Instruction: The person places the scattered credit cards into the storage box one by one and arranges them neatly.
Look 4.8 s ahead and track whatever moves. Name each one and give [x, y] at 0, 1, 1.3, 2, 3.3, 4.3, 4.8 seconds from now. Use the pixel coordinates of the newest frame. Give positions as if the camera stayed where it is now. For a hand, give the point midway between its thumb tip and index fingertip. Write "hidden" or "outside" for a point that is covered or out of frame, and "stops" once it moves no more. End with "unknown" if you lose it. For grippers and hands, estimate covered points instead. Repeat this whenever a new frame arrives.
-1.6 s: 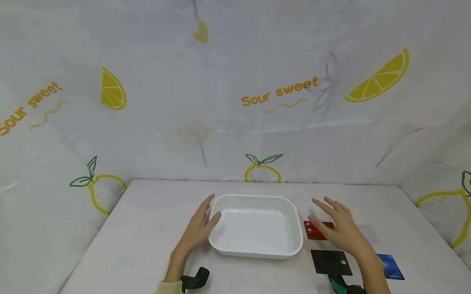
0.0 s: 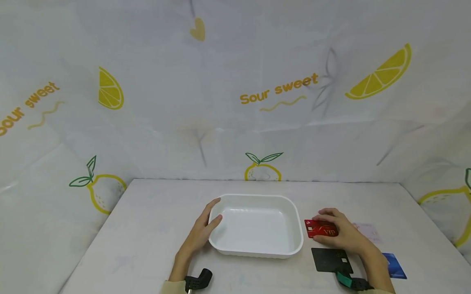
red VIP card: [322, 229] [321, 228] [323, 227] [298, 209] [238, 217] stops
right hand: [319, 232] [318, 230] [320, 229] [295, 211] [238, 220] stops

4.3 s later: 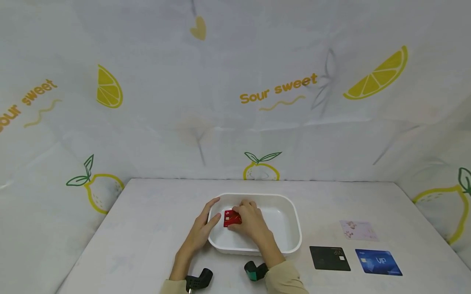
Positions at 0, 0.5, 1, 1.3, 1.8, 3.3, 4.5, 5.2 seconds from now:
right hand: [236, 221] [235, 222] [235, 222] [236, 221] [236, 219] [319, 252] [328, 260] [327, 262]

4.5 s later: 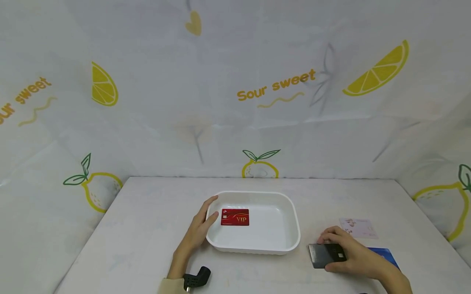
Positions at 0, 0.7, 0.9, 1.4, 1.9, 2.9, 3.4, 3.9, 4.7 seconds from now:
black card: [327, 255] [327, 256] [327, 256] [328, 250] [319, 229] [270, 209] [263, 216] stops
right hand: [326, 258] [326, 260] [327, 260] [327, 252] [318, 233] [270, 212] [265, 220] stops

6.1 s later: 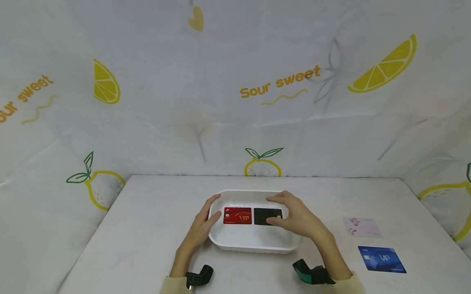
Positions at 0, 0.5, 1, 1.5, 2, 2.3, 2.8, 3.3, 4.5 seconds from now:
right hand: [272, 212] [303, 213] [337, 220] [355, 225] [360, 226] [359, 226] [359, 228] stops

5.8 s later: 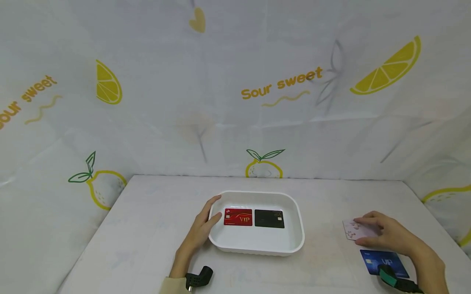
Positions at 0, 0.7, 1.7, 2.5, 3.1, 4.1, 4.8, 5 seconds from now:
pink floral card: [361, 229] [358, 223] [338, 212] [295, 205] [252, 213] [235, 225] [235, 235] [234, 235]
right hand: [361, 231] [357, 225] [337, 215] [294, 209] [252, 217] [236, 229] [237, 239] [237, 239]

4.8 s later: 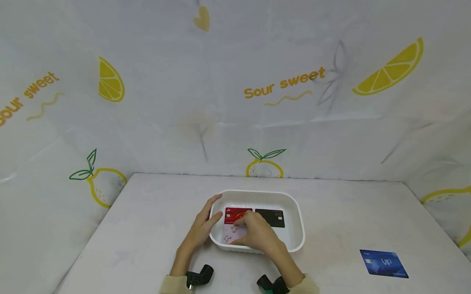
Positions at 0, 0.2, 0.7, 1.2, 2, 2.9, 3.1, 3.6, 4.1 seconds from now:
right hand: [237, 238] [237, 237] [237, 238] [237, 238] [235, 236] [243, 229] [247, 225] [264, 225] [296, 228]

